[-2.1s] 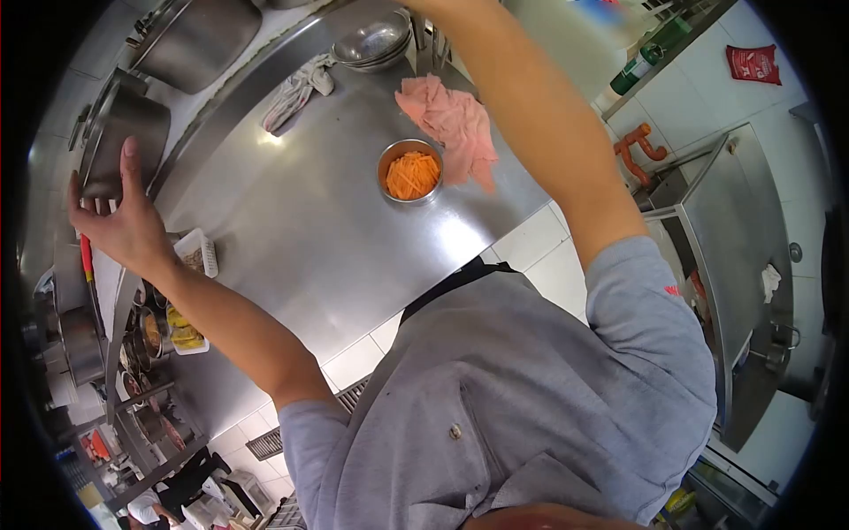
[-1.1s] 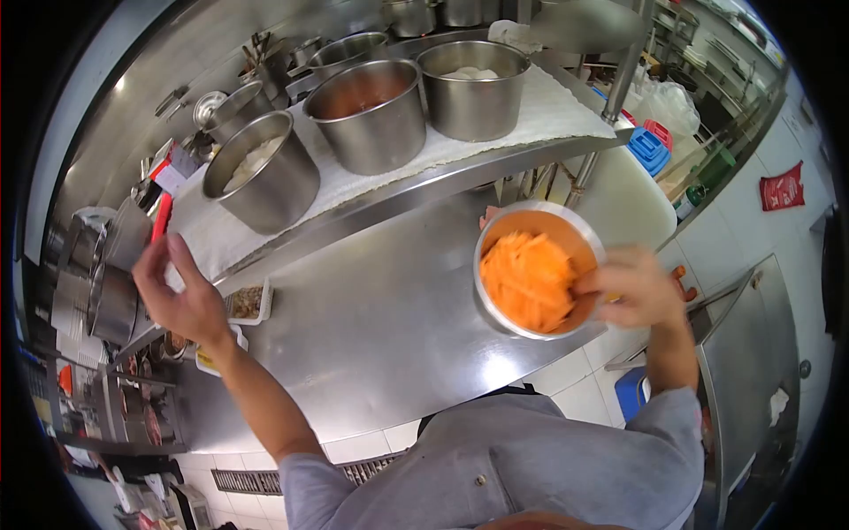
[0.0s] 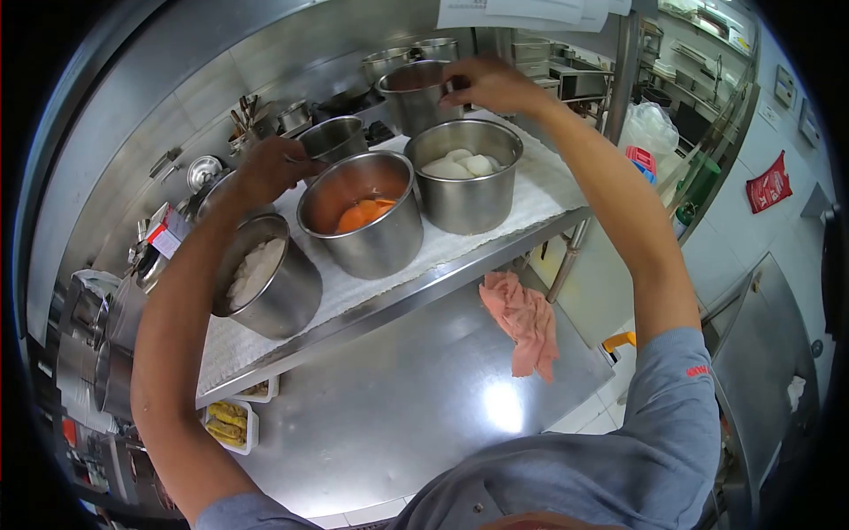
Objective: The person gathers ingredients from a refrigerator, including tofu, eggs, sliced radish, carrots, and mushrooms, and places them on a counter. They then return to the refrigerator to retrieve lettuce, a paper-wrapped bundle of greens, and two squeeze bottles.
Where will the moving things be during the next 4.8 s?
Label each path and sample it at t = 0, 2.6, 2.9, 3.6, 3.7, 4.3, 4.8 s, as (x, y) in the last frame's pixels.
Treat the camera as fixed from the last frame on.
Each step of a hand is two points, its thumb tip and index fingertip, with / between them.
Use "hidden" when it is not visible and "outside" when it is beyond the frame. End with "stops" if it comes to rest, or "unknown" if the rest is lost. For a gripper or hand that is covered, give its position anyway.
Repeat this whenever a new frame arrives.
left hand: (320, 168)/(303, 172) (567, 526)/(572, 513) outside unknown
right hand: (448, 103)/(454, 89) outside unknown

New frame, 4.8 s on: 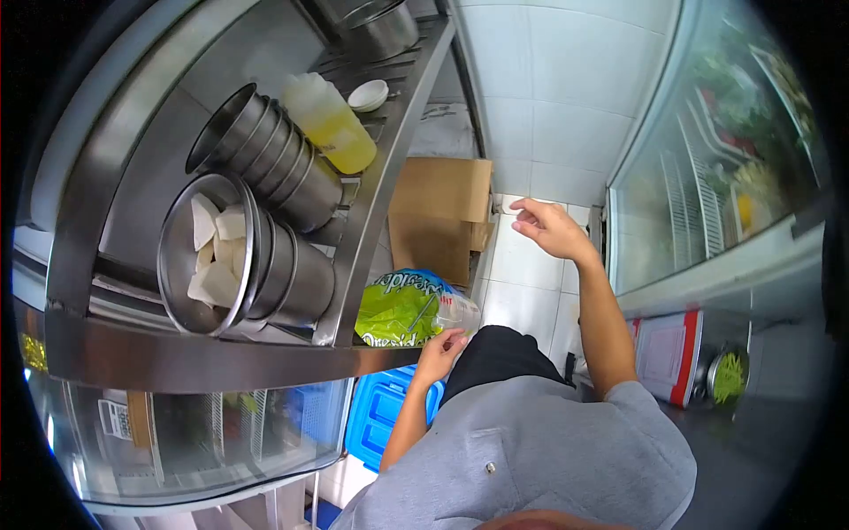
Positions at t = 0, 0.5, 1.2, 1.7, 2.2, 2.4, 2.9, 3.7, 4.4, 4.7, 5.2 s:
small white dish: (367, 95) (367, 95) (320, 88) (326, 82) stops
glass refrigerator door: (716, 166) (716, 166) (716, 166) (716, 166) (716, 166) (716, 166) (744, 233) (756, 174) (728, 67) (572, 16) (571, 35)
left hand: (465, 340)/(463, 332) (453, 282)/(450, 278) (461, 241)/(452, 244) (457, 237)/(447, 242) (474, 212)/(467, 213) (492, 175)/(488, 174) (585, 235)/(586, 233) (570, 257)/(567, 248) (562, 309)/(566, 283) (535, 264)/(527, 250) (514, 228)/(511, 240)
right hand: (516, 223)/(516, 208) (392, 92)/(387, 72) (326, 103)/(317, 85) (312, 102)/(292, 97) (420, 50)/(408, 47) (538, 57)/(535, 55) (767, 285)/(772, 297) (729, 282)/(745, 292) (616, 306)/(630, 253) (611, 280)/(617, 257) (637, 267)/(643, 258)

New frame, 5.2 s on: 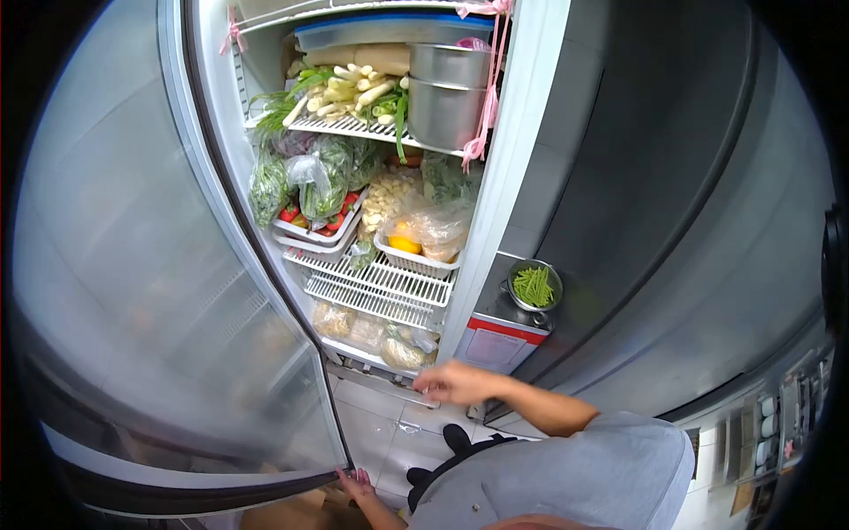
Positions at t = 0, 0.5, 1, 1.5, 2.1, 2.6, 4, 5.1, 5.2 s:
glass refrigerator door: (166, 298) (173, 305) (136, 283) (196, 407) (196, 407) (196, 407) (196, 407) (252, 394) (252, 391)
steel pot of mushrooms and red onion: (448, 65) (448, 65) (434, 62) (333, 98) (288, 328) (322, 349) hidden hidden hidden
steel pot of pale green vegetable pieces: (444, 115) (444, 115) (431, 124) (341, 193) (315, 376) (333, 392) hidden hidden hidden
left hand: (335, 467)/(345, 470) (329, 459)/(337, 452) (337, 401)/(317, 387) (335, 342)/(306, 308) (267, 382)/(298, 339) (290, 383)/(314, 342) (328, 382)/(326, 379) (322, 449)/(306, 439) (328, 452)/(306, 442)
right hand: (427, 398)/(418, 387) (435, 221)/(437, 181) (418, 78)/(430, 51) (340, 166)/(344, 101) (300, 354)/(318, 333) (353, 395)/(352, 366) outside (390, 378)/(377, 366) (394, 360)/(383, 345)

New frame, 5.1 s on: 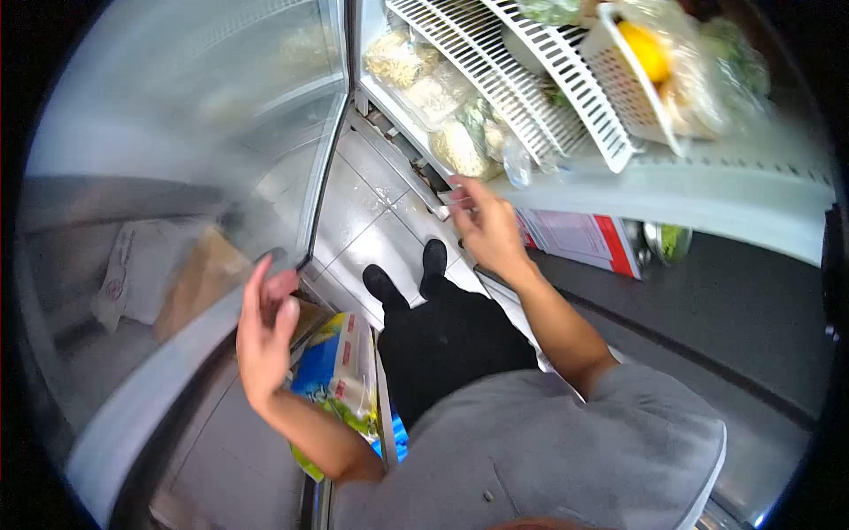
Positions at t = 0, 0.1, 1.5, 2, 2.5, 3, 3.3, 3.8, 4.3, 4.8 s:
glass refrigerator door: (186, 172) (195, 156) (273, 162) (273, 162) (273, 162) (244, 143) (196, 87) hidden hidden hidden
left hand: (295, 301)/(270, 260) (302, 310)/(270, 264) (286, 325)/(298, 303) (286, 311)/(307, 304) unknown
right hand: (460, 207)/(452, 177) (474, 178)/(474, 146) (455, 20)/(488, 7) (451, 99)/(459, 88) unknown

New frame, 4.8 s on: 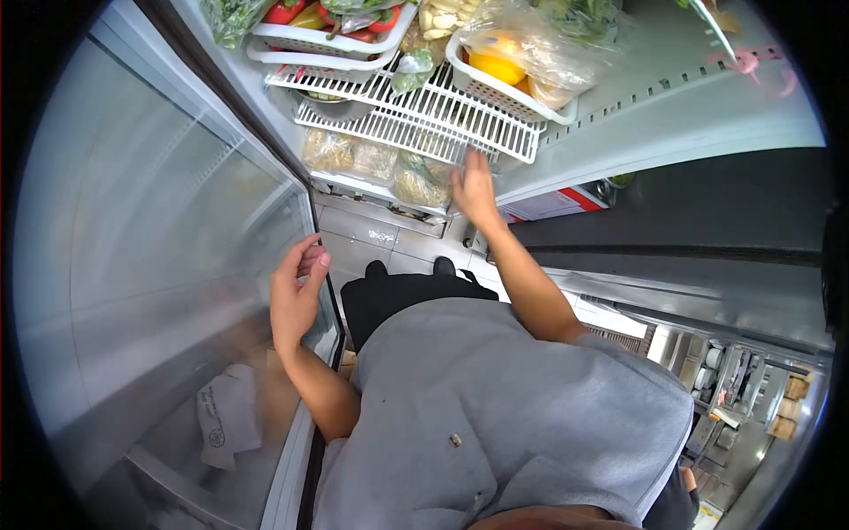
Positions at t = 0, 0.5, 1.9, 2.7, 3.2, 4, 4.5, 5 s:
green plastic bag of leafy greens: hidden (461, 142) (366, 189) (360, 193) (366, 199) (381, 229) (385, 244) (382, 248)
left hand: (325, 256)/(317, 235) (334, 253)/(328, 234) (360, 219)/(340, 195) (324, 212)/(330, 200) (327, 220)/(329, 212) (395, 270)/(380, 219) (385, 277)/(384, 237) (388, 265)/(377, 236)
right hand: (452, 170)/(466, 146) (461, 129)/(470, 118) (450, 240)/(411, 240) (446, 227)/(414, 229) (422, 266)/(408, 237) (408, 249)/(402, 245) (379, 245)/(390, 279) (379, 234)/(388, 260)

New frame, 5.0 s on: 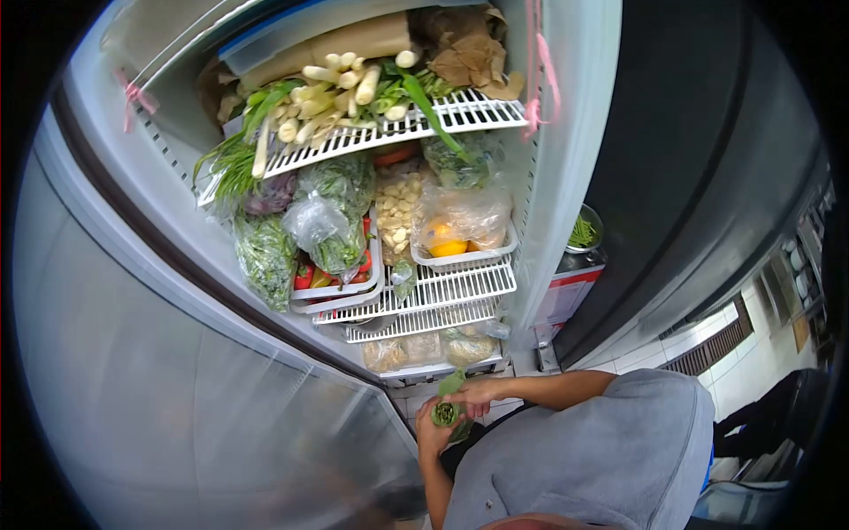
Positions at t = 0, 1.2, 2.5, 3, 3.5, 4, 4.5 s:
green plastic bag of leafy greens: (450, 405) (463, 410) (462, 320) (458, 327) stops
clear plastic box with blue lid: (318, 24) (318, 24) (318, 24) (318, 24) (351, 13) (343, 10) (350, 6)
brown paper-wrapped bundle of greens: (223, 95) (223, 95) (223, 95) (223, 95) (223, 95) (227, 75) (208, 92)
left hand: (462, 416)/(444, 399) (468, 423)/(451, 408) (398, 366)/(386, 356) (319, 317)/(310, 306) (192, 104)/(187, 100) (262, 85)/(232, 68) (220, 95)/(197, 100)
right hand: (443, 396)/(463, 412) (479, 409)/(477, 405) (467, 302)/(469, 289) (342, 93)/(320, 79) (306, 64)/(301, 63) (268, 83)/(276, 72) (261, 58)/(256, 54)

